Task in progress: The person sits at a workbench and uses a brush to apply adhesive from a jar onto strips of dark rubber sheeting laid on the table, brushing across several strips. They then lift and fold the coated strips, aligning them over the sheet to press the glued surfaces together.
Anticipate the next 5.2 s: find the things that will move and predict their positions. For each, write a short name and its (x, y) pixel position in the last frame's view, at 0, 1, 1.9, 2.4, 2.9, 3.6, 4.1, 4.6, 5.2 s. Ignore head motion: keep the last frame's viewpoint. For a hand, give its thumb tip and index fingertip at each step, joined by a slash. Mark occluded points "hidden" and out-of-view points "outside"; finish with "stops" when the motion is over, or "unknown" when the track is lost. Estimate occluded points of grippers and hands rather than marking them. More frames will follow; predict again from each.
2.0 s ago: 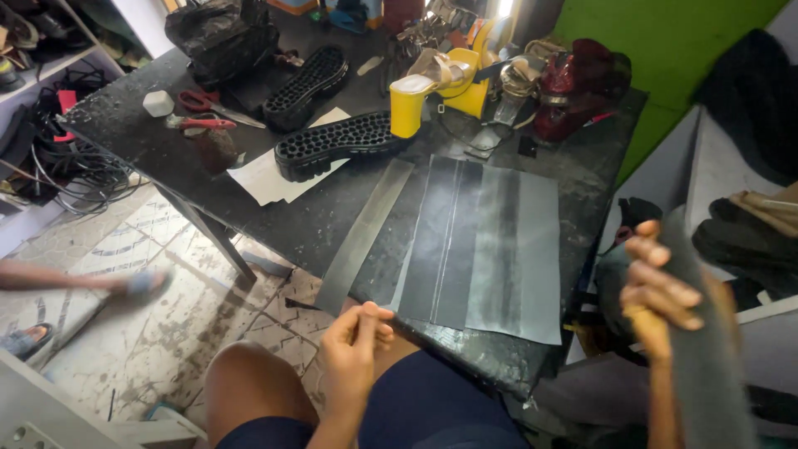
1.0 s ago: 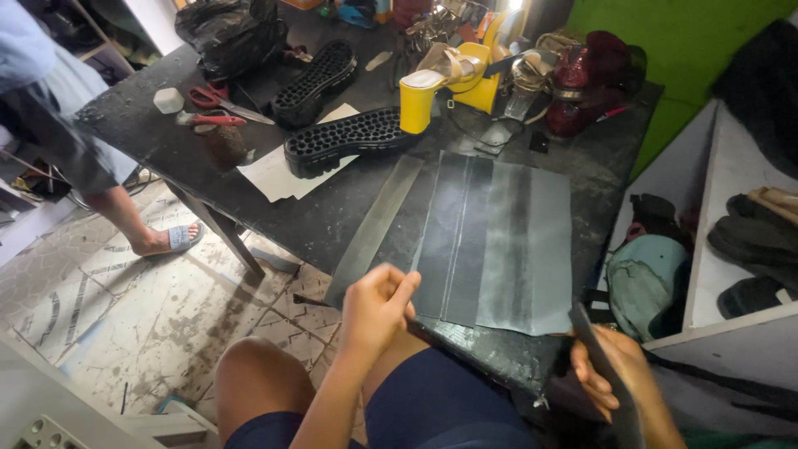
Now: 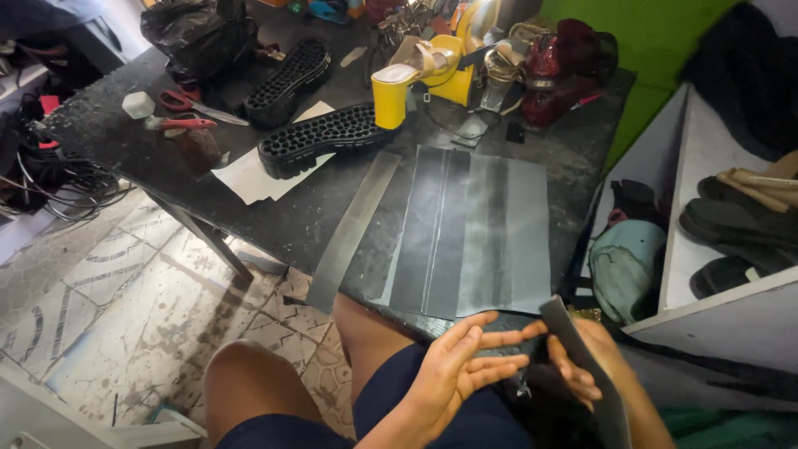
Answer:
black leather strip: (596, 380) (626, 345) (623, 323) (479, 286) (478, 283) (483, 281) (470, 295) (481, 292) hidden
grey sheet with black strips attached: (471, 233) (472, 231) (464, 271) (457, 267) (457, 267) (457, 267) (457, 267) (457, 267) (464, 283)
left hand: (472, 327)/(495, 316) (376, 210)/(445, 193) (399, 238)/(372, 204) (440, 200)/(441, 198) (456, 185)/(453, 187) (431, 183)/(441, 175) (404, 187)/(410, 183) (500, 213)/(506, 196) (417, 189)/(401, 175)
right hand: (569, 318)/(530, 334) (578, 251)/(560, 288) (609, 238)/(581, 244) (481, 215)/(476, 210) (476, 262)/(458, 255) (513, 348)/(500, 321) (550, 402)/(537, 395) (555, 250)/(551, 226) (568, 229)/(556, 212)

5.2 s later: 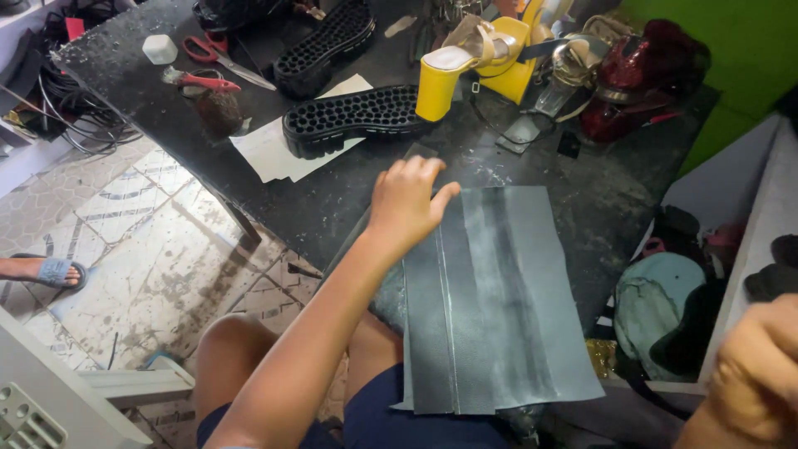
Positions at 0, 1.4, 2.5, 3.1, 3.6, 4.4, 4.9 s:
black leather strip: hidden (530, 298) (499, 258) (492, 254) stops
grey sheet with black strips attached: (490, 299) (484, 291) (481, 258) stops
left hand: (457, 188)/(440, 169) (458, 186)/(468, 183) (461, 171)/(477, 175) (466, 166)/(479, 173) stops
right hand: (641, 284)/(630, 260) (512, 189)/(503, 198) (511, 186)/(512, 191) stops

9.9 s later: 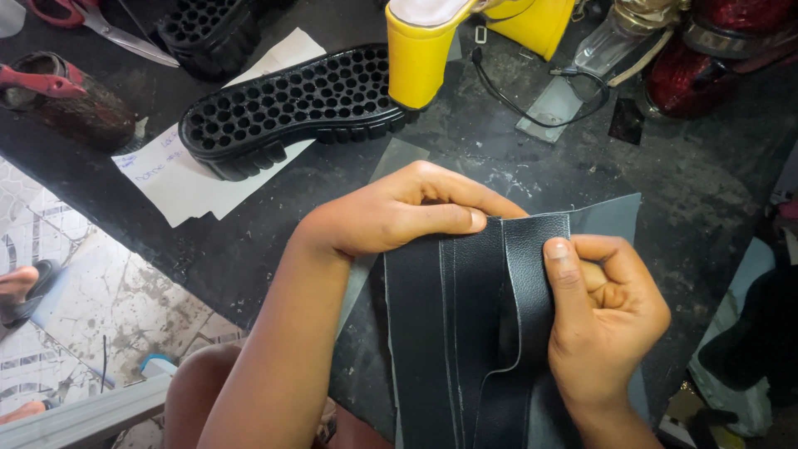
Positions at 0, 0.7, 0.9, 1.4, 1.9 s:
black leather strip: (525, 364) (526, 364) (526, 367) (520, 412) (513, 440)
grey sheet with black strips attached: (504, 343) (504, 344) (503, 348) (509, 392) (517, 409)
left hand: (481, 228)/(518, 222) (481, 227)/(516, 219) (483, 228)/(516, 222) (502, 240)/(517, 236) (504, 254)/(498, 241)
right hand: (558, 246)/(554, 251) (543, 243)/(551, 244) (537, 244)/(545, 246) (533, 258)/(544, 261) (530, 289)/(542, 271)

